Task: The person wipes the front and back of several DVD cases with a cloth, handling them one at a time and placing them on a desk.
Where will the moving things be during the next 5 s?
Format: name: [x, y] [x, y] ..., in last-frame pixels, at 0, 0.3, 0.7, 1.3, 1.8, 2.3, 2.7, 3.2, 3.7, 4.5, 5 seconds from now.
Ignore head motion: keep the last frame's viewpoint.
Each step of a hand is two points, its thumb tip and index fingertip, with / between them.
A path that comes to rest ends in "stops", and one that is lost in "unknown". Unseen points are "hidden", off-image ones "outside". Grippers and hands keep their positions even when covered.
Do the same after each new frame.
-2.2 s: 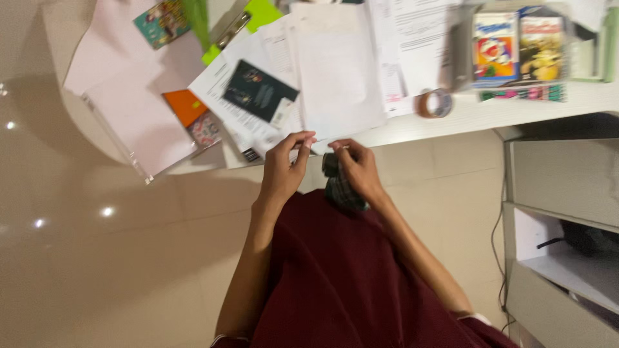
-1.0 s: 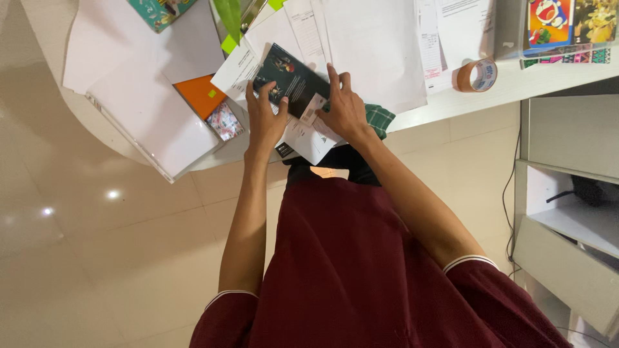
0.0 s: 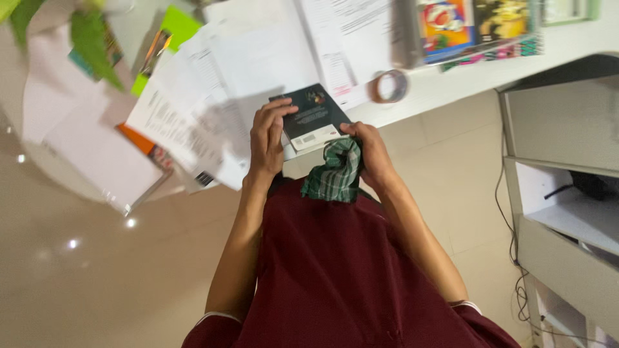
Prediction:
dark illustrated book-like case (Marry Grave): [311, 118] [402, 125] [526, 151] outside outside outside [596, 236] [522, 266] [533, 284] [522, 282] [519, 262]
green plaid cloth: [333, 172] [395, 180] [481, 202] [567, 198] [590, 185] [561, 190] [545, 233] [504, 264] [503, 271] [506, 282] [485, 259]
left hand: [277, 115]/[295, 111] [347, 133]/[371, 116] [454, 157]/[484, 135] [561, 167]/[566, 154] [579, 151]/[582, 151] [567, 159]/[569, 168] [542, 202]/[548, 204] [492, 234]/[504, 230] [496, 244]/[519, 243] [478, 234]/[510, 247] [481, 218]/[510, 232]
right hand: [347, 123]/[341, 136] [421, 139]/[409, 147] [523, 169]/[504, 175] [588, 204]/outside [580, 165]/outside [568, 175]/[611, 187] [555, 219]/[598, 229] [515, 259]/[548, 274] [512, 267]/[544, 282] [523, 281]/[559, 297] [505, 257]/[536, 272]

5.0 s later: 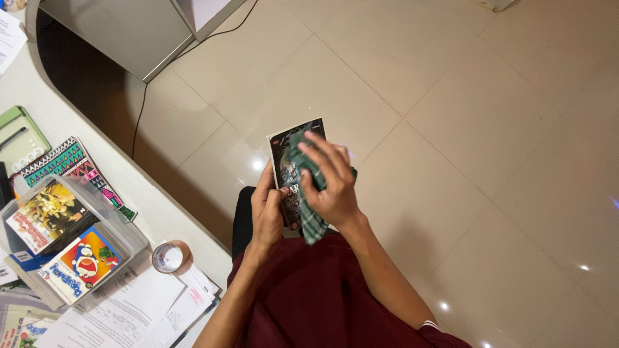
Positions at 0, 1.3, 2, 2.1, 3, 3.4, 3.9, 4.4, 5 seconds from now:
dark illustrated book-like case (Marry Grave): [300, 174] [298, 170] [299, 171] [301, 170] [314, 184] [304, 188] [303, 190] [310, 190] [328, 160]
green plaid cloth: [313, 186] [300, 186] [307, 184] [305, 186] [332, 184] [324, 188] [323, 189] [334, 190] [334, 172]
left hand: [282, 189]/[281, 152] [276, 189]/[277, 152] [279, 185]/[276, 146] [277, 184]/[276, 145] [299, 241]/[295, 242] [305, 258]/[303, 252] [304, 250]/[311, 245] [270, 180]/[290, 160] [295, 165]/[312, 152]
right hand: [304, 166]/[302, 144] [285, 178]/[277, 154] [301, 166]/[297, 142] [290, 179]/[283, 155] [332, 158]/[340, 140] [320, 163]/[328, 144] [318, 166]/[326, 147] [326, 168]/[334, 149] [321, 178]/[309, 148]

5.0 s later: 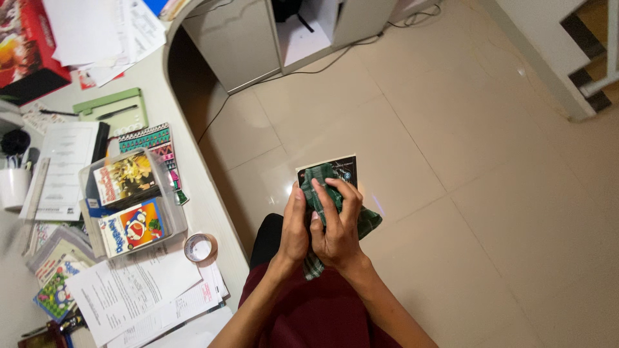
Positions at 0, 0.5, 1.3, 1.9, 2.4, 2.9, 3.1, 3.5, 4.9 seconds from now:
dark illustrated book-like case (Marry Grave): [329, 198] [298, 169] [230, 90] [246, 37] [282, 19] [283, 20] [272, 8] [269, 20] [281, 52]
green plaid cloth: [329, 211] [306, 172] [235, 88] [253, 41] [286, 12] outside [288, 1] outside [294, 33]
left hand: [298, 192]/[319, 185] [265, 168]/[290, 153] [209, 94]/[223, 84] [224, 44]/[234, 32] [266, 30]/[270, 18] [264, 27]/[257, 13] [256, 23]/[251, 7] [249, 33]/[243, 17] [257, 57]/[254, 52]
right hand: [316, 211]/[315, 182] [299, 164]/[295, 138] [224, 86]/[214, 61] [237, 43]/[224, 18] [275, 13]/outside [278, 1]/outside [276, 1]/outside [264, 5]/outside [287, 37]/[272, 15]

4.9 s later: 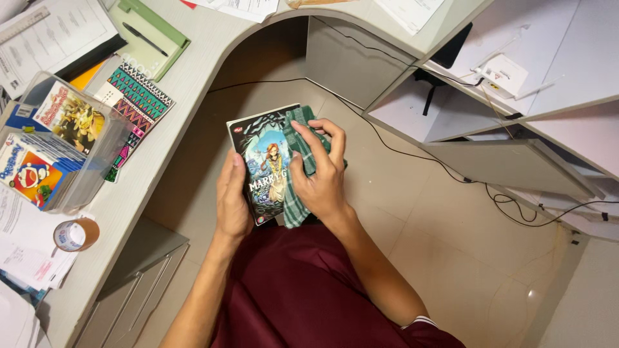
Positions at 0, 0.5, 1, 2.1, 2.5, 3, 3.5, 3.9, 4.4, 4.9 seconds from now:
dark illustrated book-like case (Marry Grave): [274, 164] [276, 170] [285, 168] [224, 79] [164, 54] outside outside outside outside outside
green plaid cloth: [304, 162] [296, 159] [301, 136] [222, 73] [157, 29] [139, 11] outside outside outside outside
left hand: [236, 156]/[253, 133] [275, 158]/[275, 145] [284, 154]/[281, 137] [197, 76]/[205, 64] [129, 49]/[144, 39] [99, 6]/outside outside outside outside outside
right hand: [297, 154]/[297, 126] [295, 150]/[286, 126] [303, 129]/[292, 105] [219, 79]/[198, 50] [144, 19]/outside [138, 35]/[110, 5] outside outside outside [81, 1]/outside

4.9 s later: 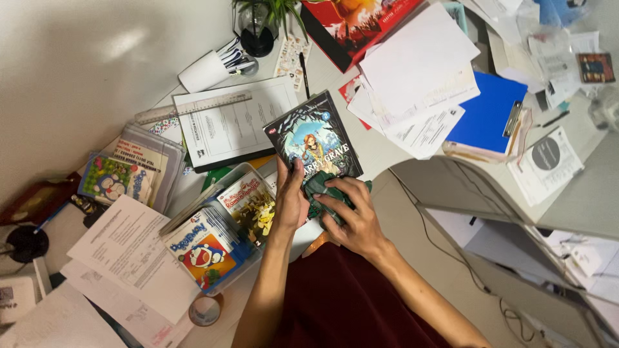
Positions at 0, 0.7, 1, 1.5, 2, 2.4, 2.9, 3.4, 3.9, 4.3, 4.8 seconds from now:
dark illustrated book-like case (Marry Grave): [313, 145] [342, 172] [339, 177] [358, 203] [354, 203] [335, 195] [320, 177] [333, 189] [351, 210] [342, 210] [331, 195]
green plaid cloth: [329, 195] [351, 209] [350, 215] [375, 213] [374, 224] [368, 214] [338, 224] [363, 218] [368, 214] [372, 206] [355, 245]
left hand: [297, 162]/[291, 135] [325, 181]/[330, 165] [327, 188]/[330, 169] [345, 214]/[344, 188] [341, 219]/[342, 193] [328, 210]/[324, 181] [303, 189]/[295, 163] [323, 199]/[324, 178] [342, 216]/[339, 186] [340, 215]/[343, 192] [312, 200]/[292, 176]
right hand: [326, 212]/[319, 196] [337, 219]/[337, 202] [350, 213]/[349, 200] [352, 214]/[346, 200] [348, 224]/[345, 212] [364, 207]/[374, 184] [338, 243]/[330, 229] [366, 217]/[367, 201] [346, 210]/[341, 191] [375, 190]/[380, 171] [351, 220]/[359, 196]

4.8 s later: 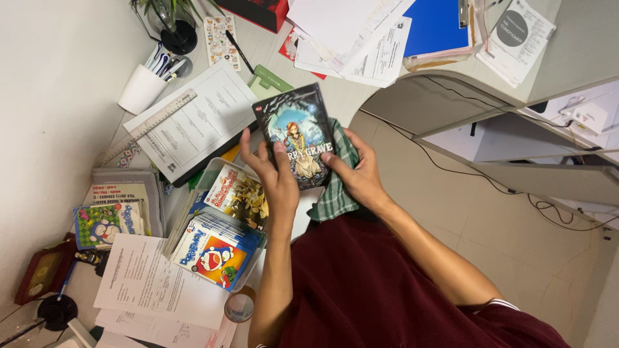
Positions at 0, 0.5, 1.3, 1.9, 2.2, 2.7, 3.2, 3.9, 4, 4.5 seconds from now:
dark illustrated book-like case (Marry Grave): [297, 137] [304, 154] [373, 192] [512, 300] [521, 313] [529, 341] [538, 346] outside outside [510, 347]
green plaid cloth: [337, 179] [335, 194] [398, 232] [527, 320] [559, 340] outside outside outside outside outside
left hand: [278, 147]/[252, 131] [306, 168]/[292, 148] [347, 208]/[365, 190] [495, 308]/[501, 276] [516, 314]/[516, 300] [525, 340]/[528, 321] outside/[532, 331] outside/[524, 341] outside/[518, 340] outside/[504, 326]
right hand: [324, 156]/[327, 130] [328, 188]/[330, 156] [379, 241]/[389, 218] [500, 311]/[530, 292] [540, 324]/[575, 312] [558, 336]/[590, 321] outside outside outside/[575, 333] outside/[562, 342]

